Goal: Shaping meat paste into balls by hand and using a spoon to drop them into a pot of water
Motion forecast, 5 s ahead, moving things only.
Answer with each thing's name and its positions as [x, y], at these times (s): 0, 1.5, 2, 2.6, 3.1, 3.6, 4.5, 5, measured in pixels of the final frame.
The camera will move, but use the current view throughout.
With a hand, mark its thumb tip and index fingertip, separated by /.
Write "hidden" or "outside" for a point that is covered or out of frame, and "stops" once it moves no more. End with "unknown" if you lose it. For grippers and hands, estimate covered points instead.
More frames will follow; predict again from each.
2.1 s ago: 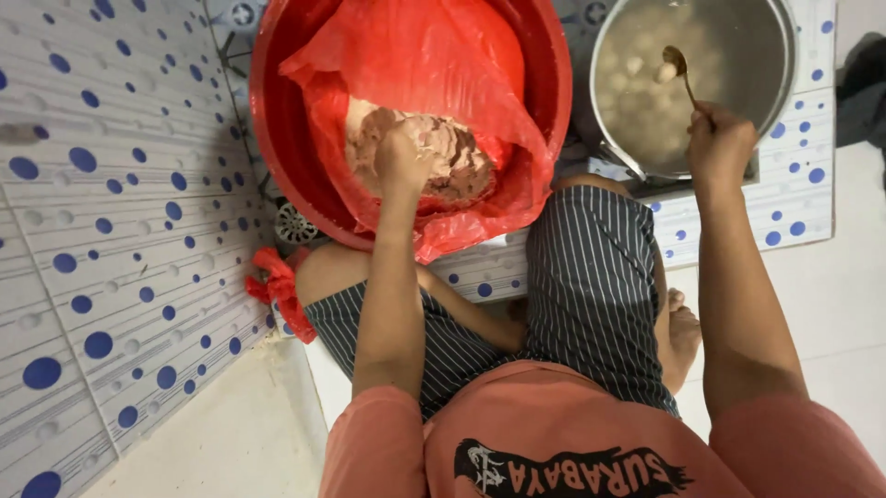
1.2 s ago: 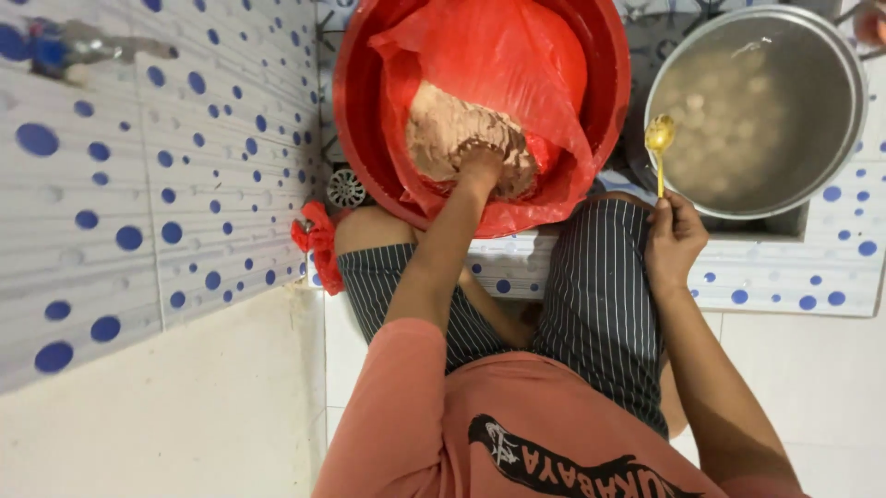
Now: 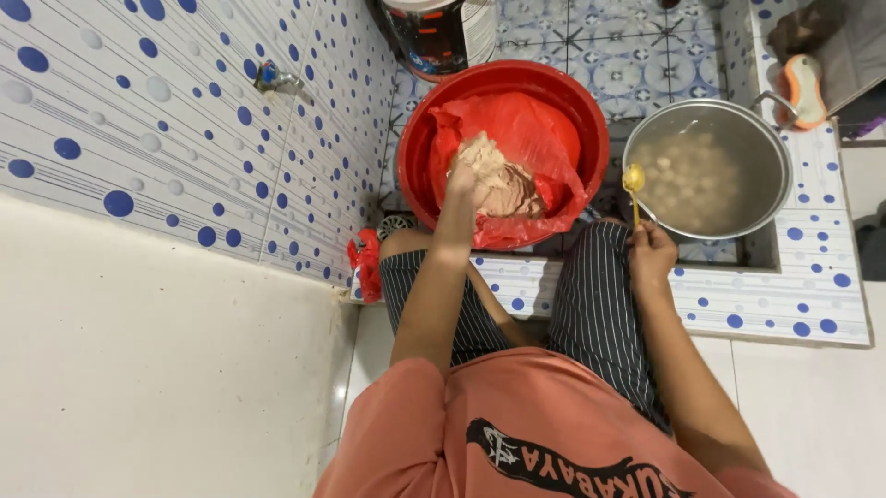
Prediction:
gold spoon: [634, 192] [619, 198] [615, 191] [604, 180] [563, 144] [510, 126] [679, 169] [640, 143]
meatball: hidden hidden hidden hidden hidden [494, 152] [672, 156] hidden
left hand: [480, 137]/[478, 143] [521, 160]/[516, 135] [506, 147]/[518, 130] [502, 150]/[500, 143] [504, 146]/[500, 149] [513, 162]/[505, 149] [508, 176]/[510, 166] [509, 162]/[505, 163]
right hand: [638, 225]/[636, 220] [626, 233]/[625, 226] [622, 227]/[619, 222] [614, 214]/[611, 209] [581, 176]/[578, 167] [542, 153]/[537, 146] [693, 195]/[691, 190] [662, 184]/[656, 179]

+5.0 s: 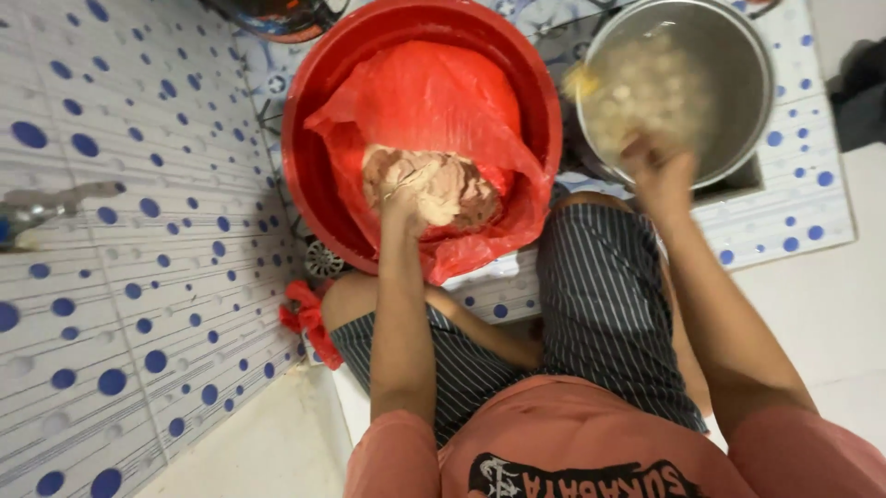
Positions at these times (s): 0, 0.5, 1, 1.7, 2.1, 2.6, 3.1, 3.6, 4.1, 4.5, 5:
gold spoon: [595, 97] [480, 205] [508, 203] [511, 179] [510, 178] [509, 179] [510, 177] [489, 151] [449, 157] [430, 171] [439, 196]
left hand: [438, 172]/[431, 167] [426, 173]/[411, 161] [425, 166]/[409, 169] [441, 170]/[425, 165] [431, 185]/[417, 168] [448, 176]/[428, 170] [439, 183]/[423, 160] [429, 166]/[425, 163] [424, 167]/[417, 176] [448, 182]/[429, 173] [446, 190]/[441, 183]
right hand: [634, 147]/[626, 143] [511, 228]/[500, 221] [535, 233]/[526, 225] [539, 210]/[533, 199] [538, 209]/[533, 198] [538, 209]/[532, 199] [539, 209]/[534, 197] [526, 191]/[517, 177] [496, 186]/[484, 179] [486, 198]/[472, 191] [481, 220]/[468, 214]

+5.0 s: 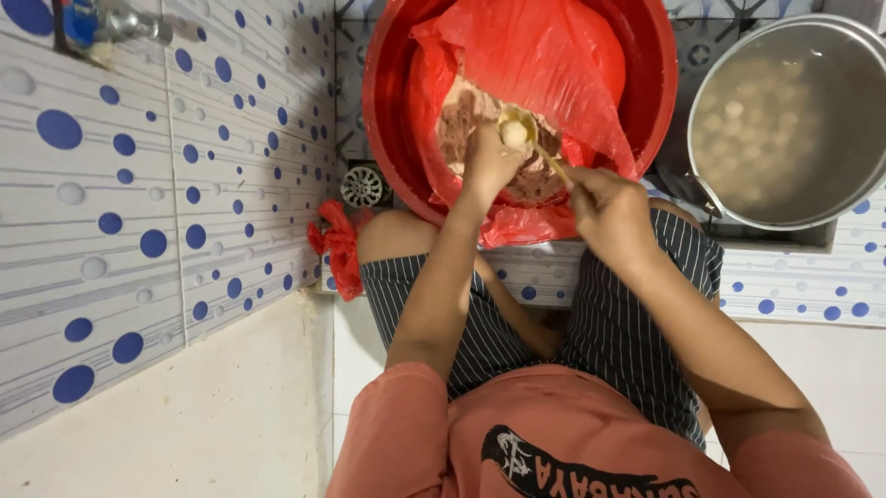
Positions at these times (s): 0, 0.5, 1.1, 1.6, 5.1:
gold spoon: [537, 147] [761, 125] [762, 97] [544, 185] hidden
meatball: [514, 134] [754, 106] hidden hidden hidden
left hand: [526, 146]/[524, 137] [526, 128]/[519, 127] [499, 129]/[470, 97] [487, 97]/[490, 110] [559, 146]/[544, 141]
right hand: [572, 187]/[561, 176] [767, 167]/[761, 160] [770, 156]/[757, 158] [576, 212]/[565, 203] outside

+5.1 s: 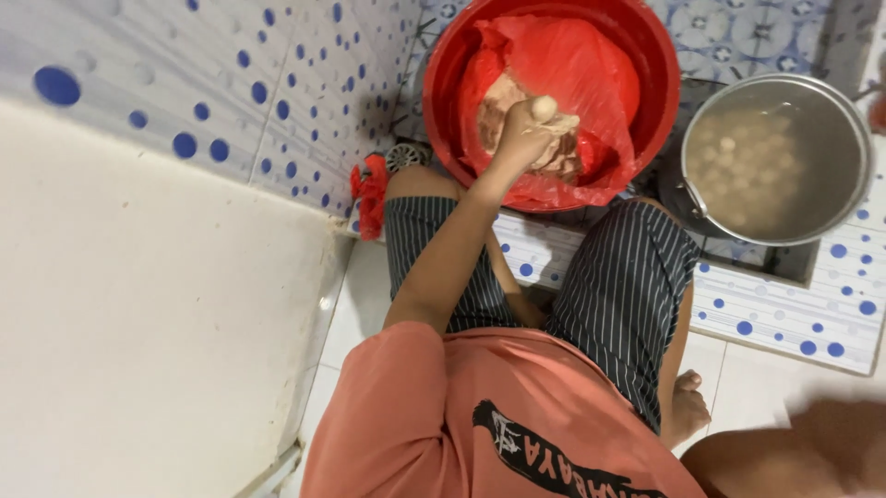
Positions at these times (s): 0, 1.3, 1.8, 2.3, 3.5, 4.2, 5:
gold spoon: hidden [566, 102] [561, 137] [756, 175] [572, 161] [635, 154] [640, 149]
meatball: [544, 108] [539, 128] [547, 137] [747, 158] hidden hidden hidden
left hand: [578, 125]/[567, 119] [559, 145]/[555, 128] [553, 154]/[549, 137] [543, 135]/[521, 142] [565, 122]/[565, 125] [546, 118]/[547, 129] [550, 143]/[551, 125]
right hand: [841, 306]/[823, 288] [606, 137]/[597, 123] [590, 165]/[582, 161] [759, 210]/[754, 200] [604, 184]/[592, 178] [642, 192]/[641, 183] [644, 189]/[643, 179]

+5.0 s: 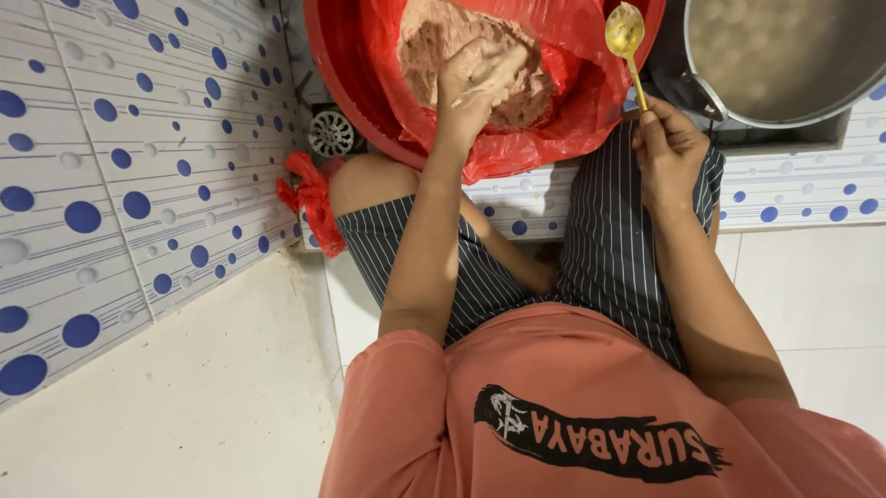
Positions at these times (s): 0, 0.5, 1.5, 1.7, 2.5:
gold spoon: [630, 54] [629, 56] [577, 53] [528, 56] [560, 100]
meatball: hidden [481, 63] [476, 70] [480, 70] [539, 82]
left hand: [507, 81]/[501, 55] [523, 73]/[503, 51] [521, 74]/[509, 52] [519, 77]/[504, 62] [495, 86]/[497, 79]
right hand: [646, 112]/[640, 95] [646, 113]/[640, 97] [623, 109]/[612, 89] [594, 106]/[573, 87] [606, 146]/[594, 125]

